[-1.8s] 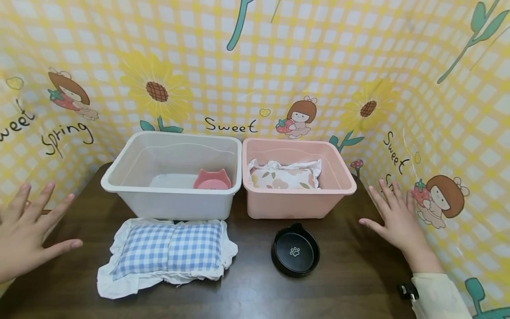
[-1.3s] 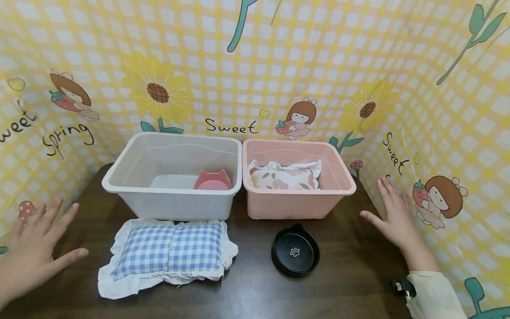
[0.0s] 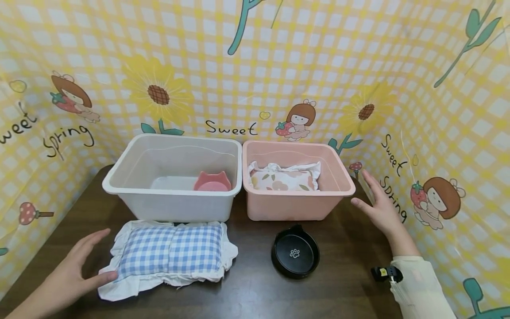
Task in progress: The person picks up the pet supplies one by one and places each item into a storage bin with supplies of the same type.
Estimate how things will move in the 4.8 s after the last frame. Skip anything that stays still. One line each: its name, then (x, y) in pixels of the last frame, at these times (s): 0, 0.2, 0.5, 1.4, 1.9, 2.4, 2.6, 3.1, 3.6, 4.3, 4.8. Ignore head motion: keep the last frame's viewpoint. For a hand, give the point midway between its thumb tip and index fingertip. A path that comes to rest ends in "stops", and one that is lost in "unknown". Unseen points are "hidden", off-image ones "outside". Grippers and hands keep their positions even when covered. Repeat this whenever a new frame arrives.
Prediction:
blue gingham pillow with white frill: (170, 252) (170, 252) (170, 252) (170, 251) (170, 250) (168, 249) (167, 248) (169, 244) (177, 239) (191, 234) (201, 225)
left hand: (107, 248) (113, 252) (120, 256) (126, 257) (128, 256) (124, 255) (121, 254) (117, 250) (124, 243) (135, 234) (140, 220)
right hand: (348, 185) (346, 184) (340, 181) (333, 180) stops

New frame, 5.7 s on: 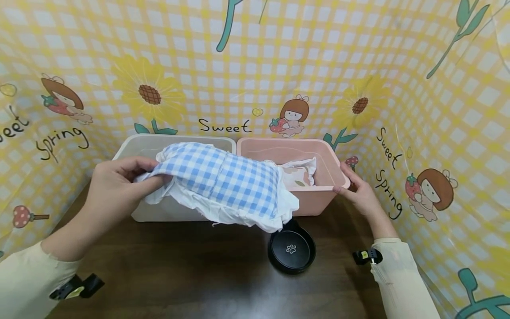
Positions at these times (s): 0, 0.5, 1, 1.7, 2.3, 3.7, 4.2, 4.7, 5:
blue gingham pillow with white frill: (218, 178) (232, 164) (246, 152) (262, 144) (276, 138) (301, 160) (299, 162) (288, 164) (281, 173)
left hand: (158, 175) (177, 157) (195, 142) (222, 127) (242, 120) (277, 142) (279, 152) (266, 158) (262, 156)

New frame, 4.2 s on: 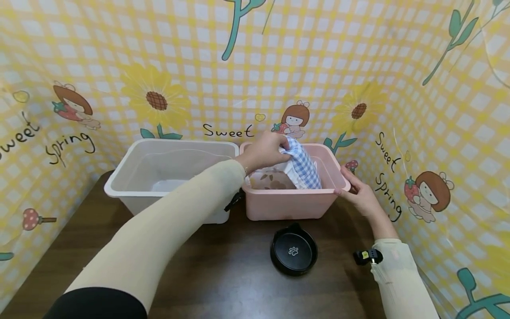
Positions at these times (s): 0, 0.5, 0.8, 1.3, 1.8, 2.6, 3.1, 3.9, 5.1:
blue gingham pillow with white frill: (301, 165) (291, 167) (283, 175) stops
left hand: (281, 155) (269, 161) (265, 159) (258, 157) (255, 168) (266, 196) (265, 220) (271, 230) (268, 231)

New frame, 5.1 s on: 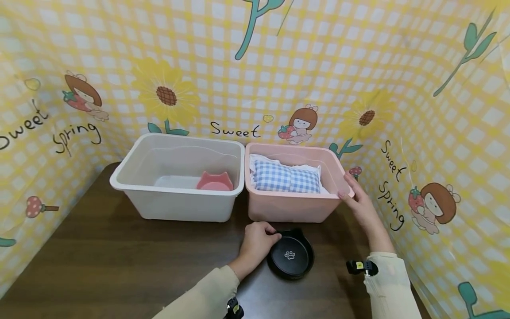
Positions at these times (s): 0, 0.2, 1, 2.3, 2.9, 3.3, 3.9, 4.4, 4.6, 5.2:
black pet bowl with paw print: (289, 255) (288, 255) (280, 251) (238, 209) (203, 191) (195, 176) (176, 160) (169, 159) (168, 159) (173, 167)
left hand: (270, 232) (270, 231) (266, 222) (233, 180) (201, 164) (192, 150) (175, 135) unknown

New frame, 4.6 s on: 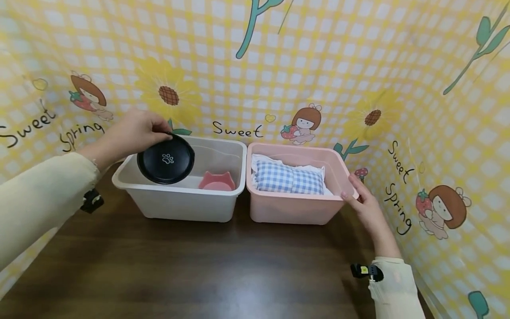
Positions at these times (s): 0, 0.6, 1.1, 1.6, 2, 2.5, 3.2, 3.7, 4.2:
black pet bowl with paw print: (167, 159) (174, 166) (172, 176) (174, 174) (175, 178) stops
left hand: (165, 137) (171, 146) (169, 157) (169, 155) (170, 161) (167, 161) (168, 158) (159, 160) unknown

